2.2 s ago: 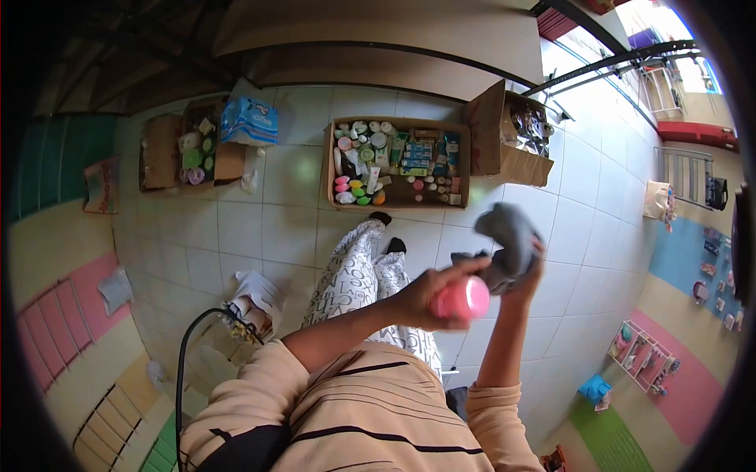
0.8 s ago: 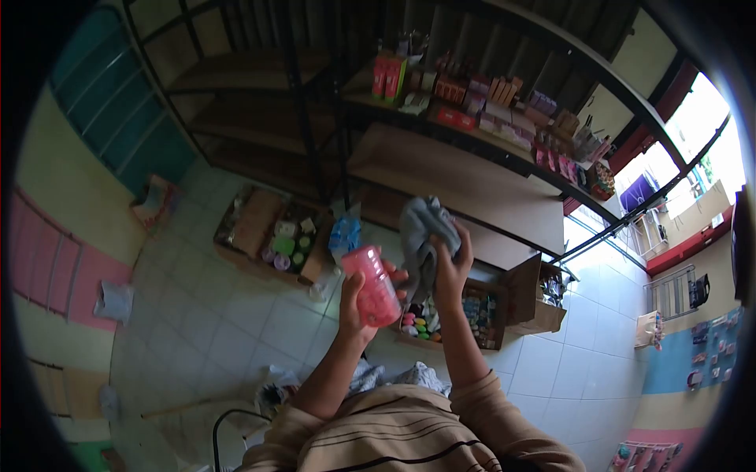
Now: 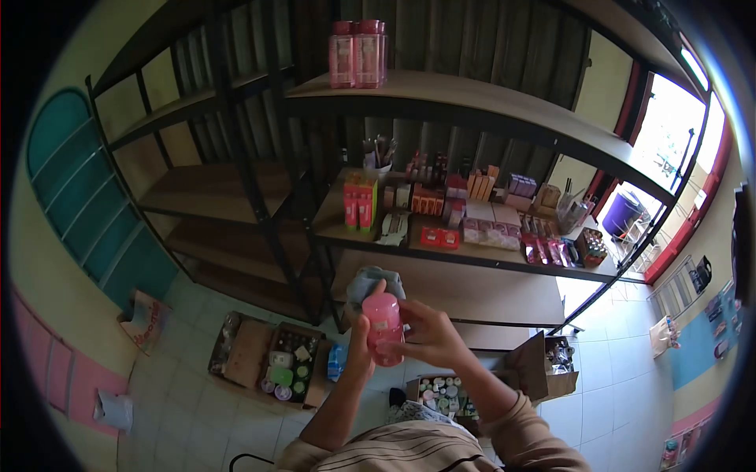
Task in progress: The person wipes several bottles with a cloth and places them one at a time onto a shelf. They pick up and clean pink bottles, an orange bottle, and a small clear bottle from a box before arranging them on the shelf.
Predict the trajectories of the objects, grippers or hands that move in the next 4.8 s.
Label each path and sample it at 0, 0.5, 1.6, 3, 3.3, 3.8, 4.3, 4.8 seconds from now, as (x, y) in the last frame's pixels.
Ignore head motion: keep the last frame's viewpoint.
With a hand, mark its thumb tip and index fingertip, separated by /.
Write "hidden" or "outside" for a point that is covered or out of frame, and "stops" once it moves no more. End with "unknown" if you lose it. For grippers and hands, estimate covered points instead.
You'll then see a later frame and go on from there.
gray cloth: (372, 284) (368, 284) (364, 257) (394, 262) (441, 316) outside outside outside
small pink bottle: (384, 329) (418, 61) (415, 69) stops
left hand: (359, 315)/(378, 290) (358, 272)/(345, 246) (358, 253)/(353, 232) (390, 255)/(387, 236) (435, 311)/(440, 304) (449, 430)/(453, 429) (462, 436)/(468, 434) (484, 423)/(486, 422)
right hand: (389, 351)/(394, 304) (420, 65)/(430, 48) (416, 74)/(422, 66) (450, 130)/(455, 116) (413, 328)/(454, 307) outside outside outside

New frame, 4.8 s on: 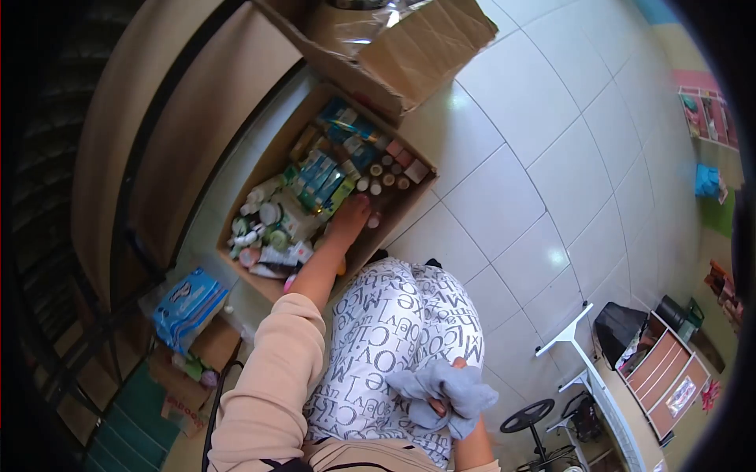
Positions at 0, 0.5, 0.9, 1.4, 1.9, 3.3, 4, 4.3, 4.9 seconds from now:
gray cloth: (443, 394) (466, 364) outside hidden hidden hidden hidden hidden hidden
small pink bottle: (357, 210) (361, 208) (271, 401) hidden hidden hidden hidden hidden hidden
left hand: (363, 214)/(366, 207) (365, 216)/(364, 200) (156, 394)/(231, 258) unknown
right hand: (466, 373)/(445, 377) (478, 363)/(456, 353) outside unknown

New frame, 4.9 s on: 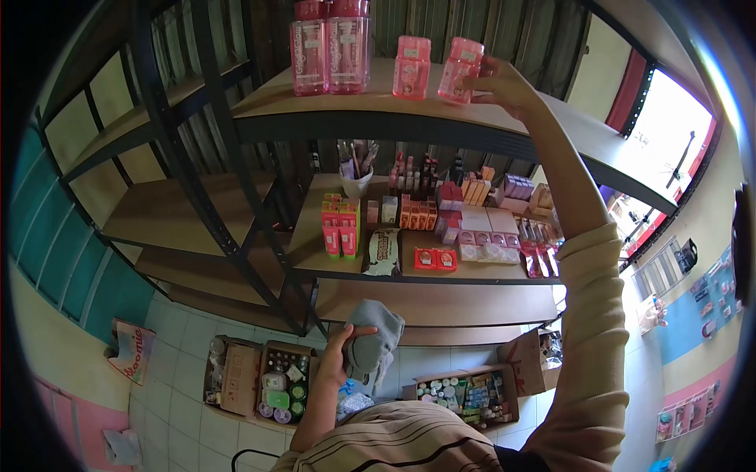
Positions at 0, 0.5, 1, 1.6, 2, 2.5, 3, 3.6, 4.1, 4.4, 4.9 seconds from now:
gray cloth: (373, 340) (365, 338) (368, 337) (387, 342) (448, 406) outside outside outside outside outside (574, 451)
tall orange bottle: hidden hidden hidden hidden hidden hidden (456, 424) (456, 424) (458, 429) (460, 431) (519, 454)
left hand: (348, 324)/(374, 333) (341, 324)/(364, 331) (344, 322)/(368, 330) (372, 329)/(388, 332) (446, 390)/(455, 384) outside outside (489, 437)/(493, 432) (483, 427)/(489, 422) (494, 427)/(496, 420) (565, 419)/(568, 425)
right hand: (461, 83)/(465, 65) (451, 88)/(454, 66) (446, 89)/(451, 64) (517, 215)/(514, 194) (418, 423)/(467, 400) outside outside outside outside outside (578, 457)/(575, 447)

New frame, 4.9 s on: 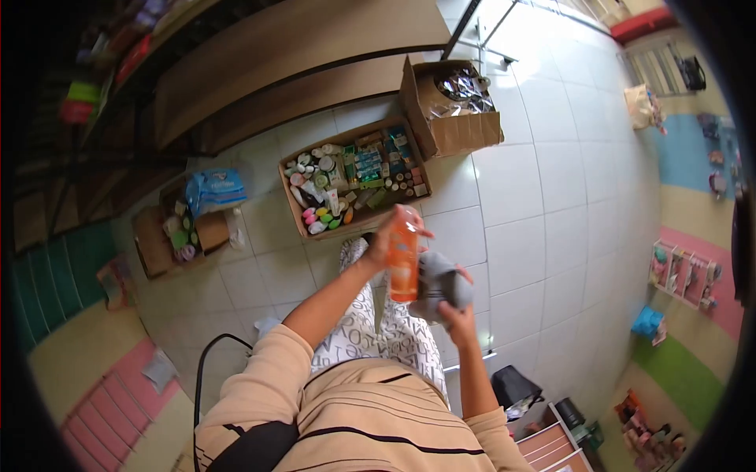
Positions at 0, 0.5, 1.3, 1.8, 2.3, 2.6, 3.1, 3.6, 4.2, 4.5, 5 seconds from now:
gray cloth: (441, 284) (449, 320) (383, 364) (247, 426) (173, 412) (110, 326) (144, 262) (110, 245) (76, 225) (109, 201) (112, 187)
tall orange bottle: (404, 255) (441, 251) (428, 286) (244, 318) (236, 301) (231, 289) (164, 226) (189, 191) (116, 139) hidden hidden
left hand: (400, 208)/(418, 220) (400, 253)/(417, 249) (396, 389)/(385, 356) (202, 401)/(218, 396) (196, 386)/(188, 357) (145, 378)/(159, 346) (81, 292)/(81, 262) (97, 216)/(111, 203) (62, 187)/(75, 158) (108, 171)/(119, 165) (105, 168)/(114, 161)
right hand: (441, 306)/(453, 272) (437, 332)/(454, 287) (375, 372)/(383, 349) (269, 438)/(254, 437) (194, 424)/(176, 415) (113, 339)/(113, 321) (137, 262)/(141, 263) (86, 298)/(89, 287) unknown

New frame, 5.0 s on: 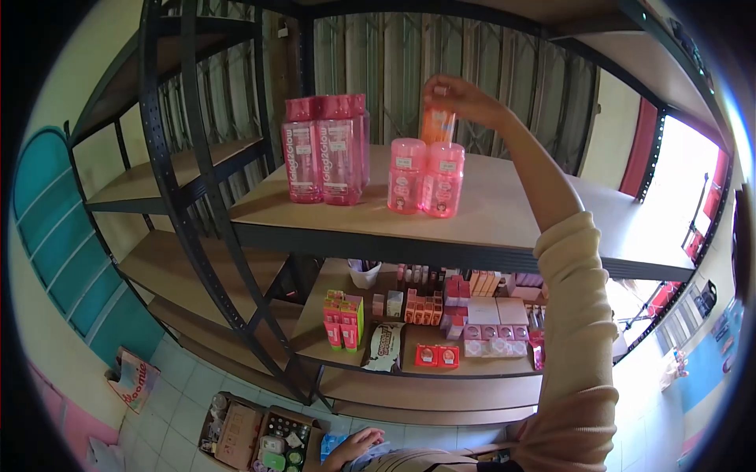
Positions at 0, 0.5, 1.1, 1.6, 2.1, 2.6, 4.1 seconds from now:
gray cloth: (376, 454) (371, 456) (373, 457) (372, 456) (372, 457) (370, 457) (361, 458)
tall orange bottle: (437, 125) (422, 126) (429, 128) (424, 128) (422, 127) (421, 127) (403, 147)
right hand: (428, 101)/(429, 100) (417, 120)/(415, 93) (433, 139)/(436, 115) (431, 138)/(435, 118) (429, 139)/(433, 118) (431, 136)/(434, 119) (444, 168)/(464, 133)

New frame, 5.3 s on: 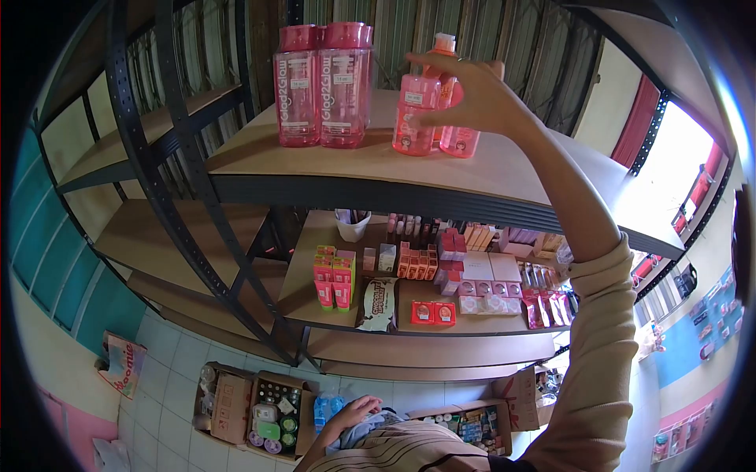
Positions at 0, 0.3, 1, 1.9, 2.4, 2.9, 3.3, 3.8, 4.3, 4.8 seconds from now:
tall orange bottle: (443, 85) (443, 85) (443, 85) (446, 81) (439, 125) stops
right hand: (423, 117)/(420, 61) (473, 104)/(490, 76) (467, 131)/(471, 105) (445, 57)/(450, 41) (431, 126)/(401, 88) (430, 120)/(400, 88) (429, 112)/(407, 86) (428, 119)/(401, 83) (469, 129)/(493, 91) (464, 134)/(480, 108)

